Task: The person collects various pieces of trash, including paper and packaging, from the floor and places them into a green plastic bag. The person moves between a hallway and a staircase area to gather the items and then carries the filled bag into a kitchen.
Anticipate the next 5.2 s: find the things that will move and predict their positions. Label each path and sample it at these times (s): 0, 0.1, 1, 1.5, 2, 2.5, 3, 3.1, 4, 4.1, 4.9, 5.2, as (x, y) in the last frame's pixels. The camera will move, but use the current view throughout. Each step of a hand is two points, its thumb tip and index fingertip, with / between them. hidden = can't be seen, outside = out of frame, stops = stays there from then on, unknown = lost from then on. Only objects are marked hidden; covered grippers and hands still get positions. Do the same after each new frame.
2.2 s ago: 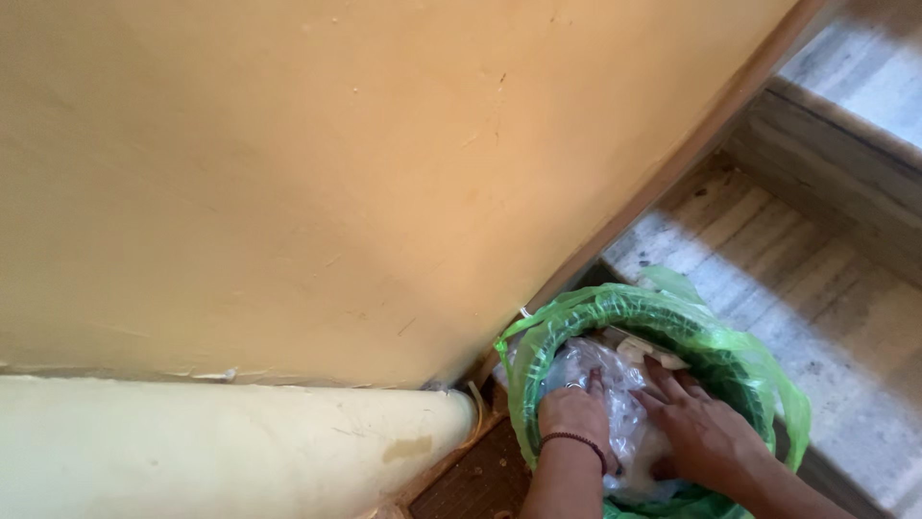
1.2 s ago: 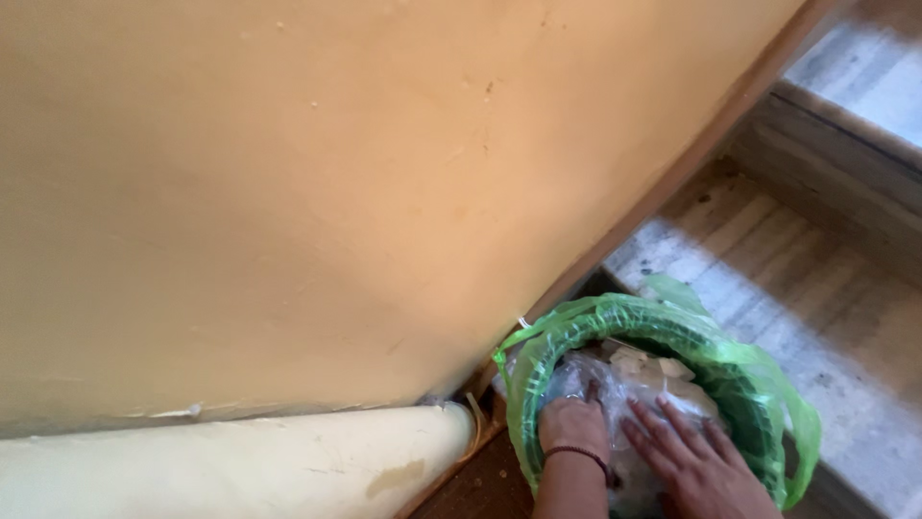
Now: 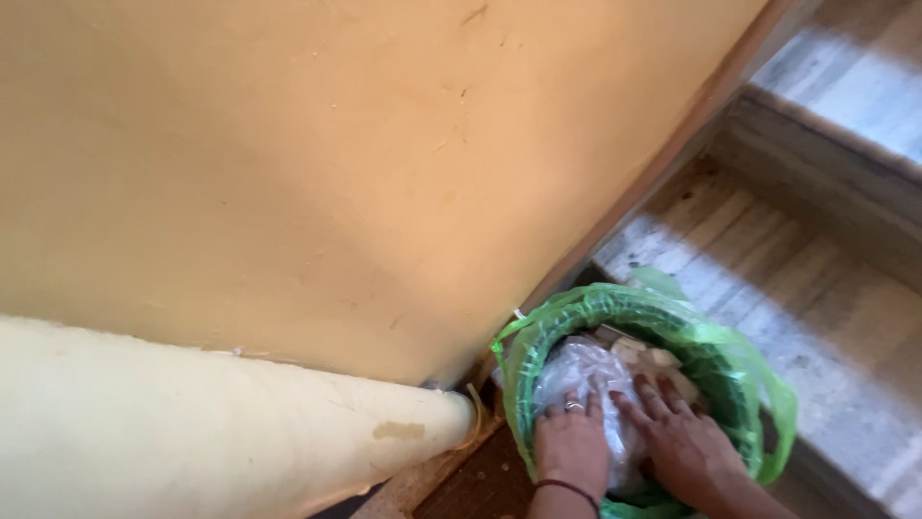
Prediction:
clear crumpled plastic bag: (591, 386) (592, 384) (784, 483) hidden hidden hidden hidden hidden hidden hidden hidden hidden
left hand: (589, 425)/(588, 390) (583, 428)/(583, 400) (760, 346)/(758, 295) unknown
right hand: (655, 471)/(621, 395) (656, 469)/(619, 394) (799, 340)/(762, 297) unknown

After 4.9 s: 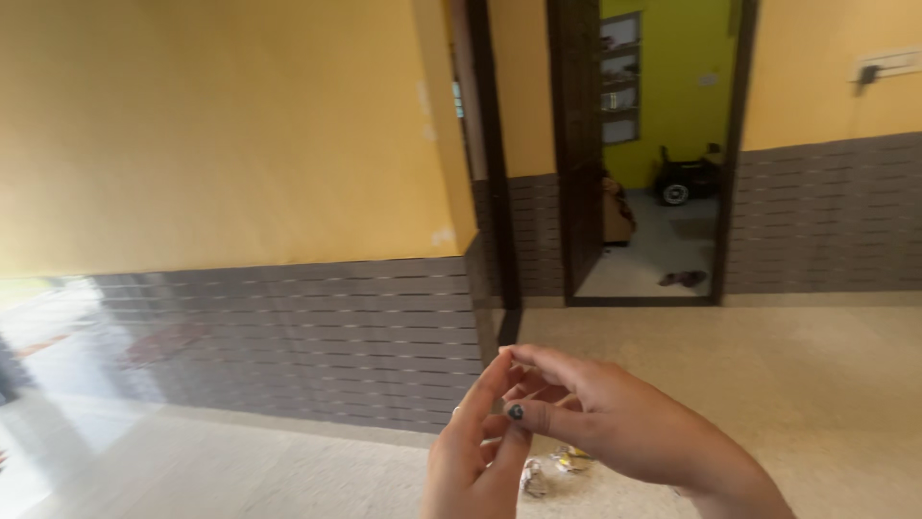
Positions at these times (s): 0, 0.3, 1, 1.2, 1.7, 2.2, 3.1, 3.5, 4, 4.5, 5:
left hand: (525, 410)/(500, 347) (619, 352)/(600, 300) (623, 277)/(624, 243) (634, 263)/(635, 235) (694, 217)/(695, 192) (722, 203)/(719, 179) (664, 183)/(653, 169) (649, 197)/(637, 188) (615, 313)/(605, 304) (617, 385)/(607, 380) (635, 443)/(615, 439)
right hand: (517, 406)/(500, 354) (608, 338)/(592, 316) (621, 263)/(628, 257) (634, 251)/(637, 243) (698, 212)/(694, 206) (721, 200)/(718, 194) (656, 169)/(649, 169) (645, 196)/(635, 197) (619, 301)/(608, 300) (621, 377)/(609, 375) (631, 415)/(616, 417)

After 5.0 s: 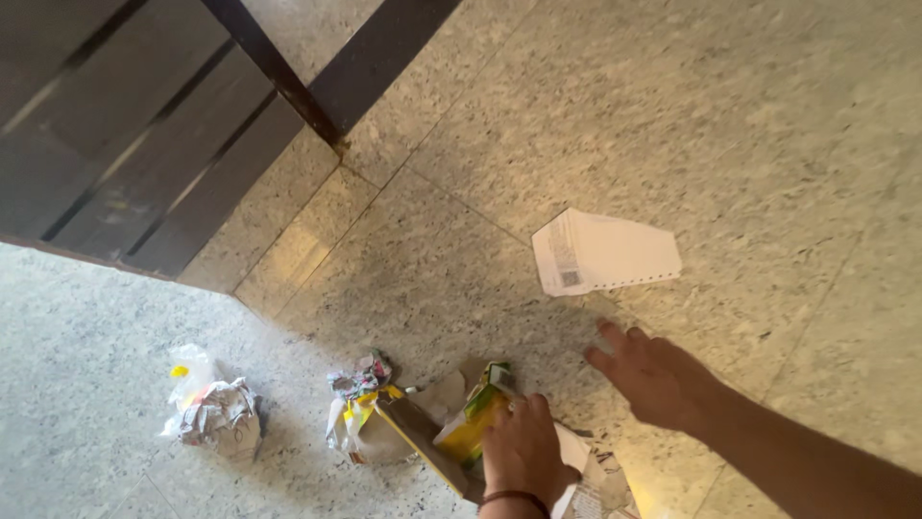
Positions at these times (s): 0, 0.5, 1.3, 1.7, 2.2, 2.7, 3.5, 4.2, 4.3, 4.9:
white printed paper sheet: (602, 252) (602, 252) (604, 259) (606, 291) (664, 412) (594, 345) hidden hidden hidden hidden
small folded white paper: (571, 458) (571, 458) (576, 445) (558, 423) (543, 435) (549, 399) hidden hidden hidden hidden
left hand: (577, 473)/(536, 411) (568, 462)/(531, 405) (563, 429)/(549, 426) (532, 406)/(517, 386) (530, 431)/(512, 401) (531, 394)/(516, 385) unknown
right hand: (640, 387)/(592, 352) (629, 354)/(578, 326) (608, 373)/(575, 309) (625, 406)/(593, 347) (617, 435)/(582, 404) (650, 408)/(612, 338) unknown

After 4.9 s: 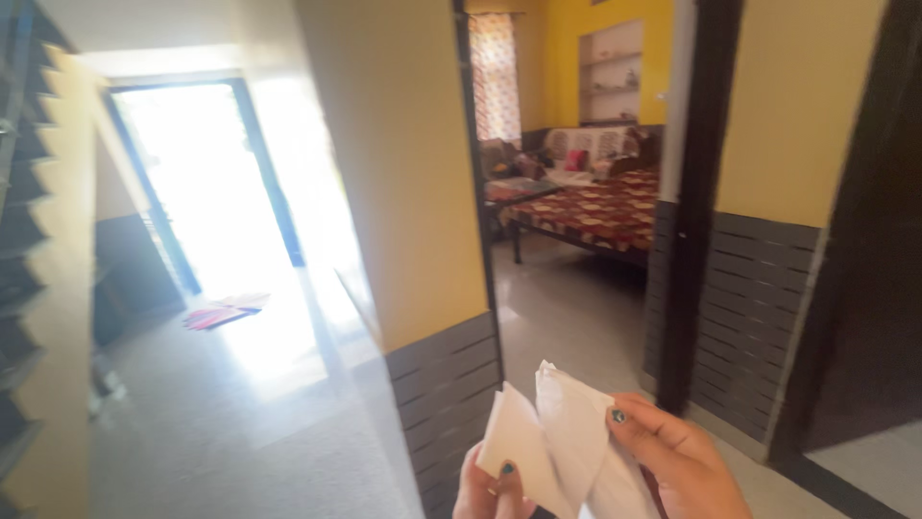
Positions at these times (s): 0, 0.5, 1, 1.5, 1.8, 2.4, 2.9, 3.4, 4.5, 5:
white printed paper sheet: (579, 432) outside outside outside outside hidden hidden hidden outside outside
small folded white paper: (516, 444) outside outside outside outside hidden hidden hidden outside outside
left hand: (509, 460)/(506, 432) outside outside outside outside unknown
right hand: (622, 419)/(599, 406) outside outside outside outside unknown

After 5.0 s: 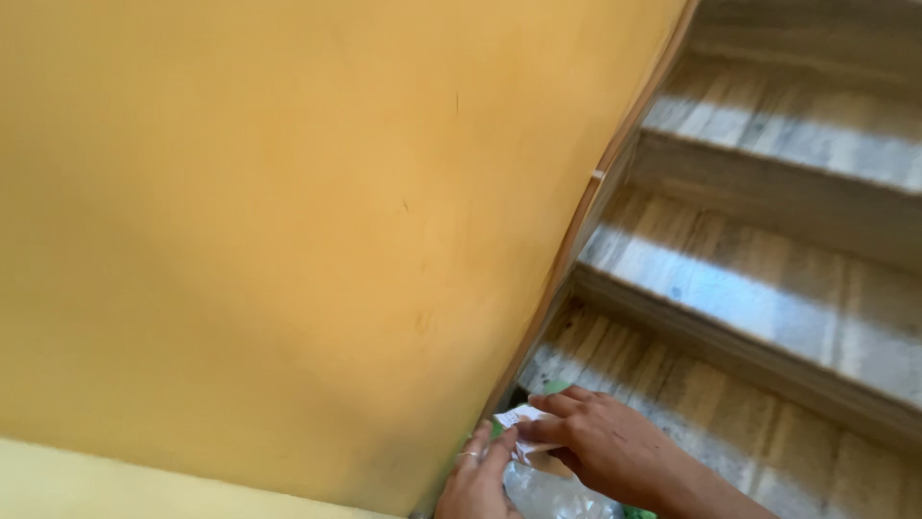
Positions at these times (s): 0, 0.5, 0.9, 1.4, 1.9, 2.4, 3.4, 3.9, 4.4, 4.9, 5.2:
white printed paper sheet: (527, 430) (554, 450) (569, 460) (559, 468) (560, 468) (568, 446) (568, 446) hidden hidden hidden hidden
small folded white paper: (492, 458) (491, 467) (507, 472) (514, 480) (514, 480) (540, 480) (540, 480) hidden hidden hidden hidden
left hand: (501, 494)/(510, 425) (523, 500)/(519, 483) outside/(529, 474) outside/(529, 480) outside/(530, 484) (583, 483)/(557, 447) unknown
right hand: (541, 460)/(514, 435) (552, 501)/(530, 471) (577, 493)/(547, 490) (568, 503)/(543, 501) (563, 512)/(543, 495) (586, 479)/(577, 471) unknown

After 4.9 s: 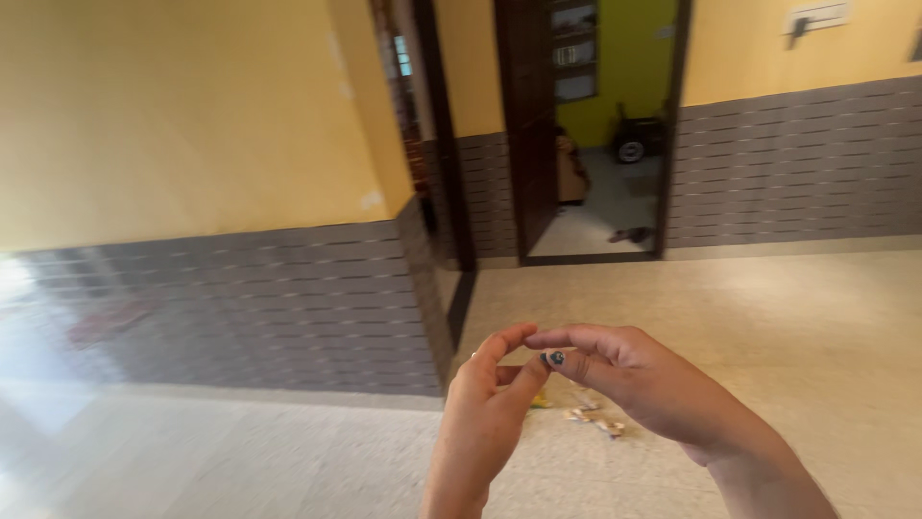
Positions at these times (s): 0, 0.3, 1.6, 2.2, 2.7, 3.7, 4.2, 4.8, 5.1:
crumpled newspaper scraps: (594, 415) (594, 415) (594, 415) (594, 415) (594, 415) (613, 420) (606, 420) (592, 415) (608, 433)
left hand: (544, 355)/(530, 327) (579, 272)/(574, 256) (570, 204)/(567, 198) (590, 274)/(588, 265) (597, 360)/(591, 352) (598, 428)/(592, 422) (602, 426)/(597, 428) (586, 411)/(581, 412) (602, 427)/(595, 431)
right hand: (549, 351)/(529, 340) (585, 262)/(571, 266) (574, 188)/(564, 196) (593, 262)/(587, 263) (605, 352)/(594, 345) (627, 410)/(607, 406) (607, 412)/(608, 415) (596, 415)/(586, 408) (617, 438)/(620, 423)

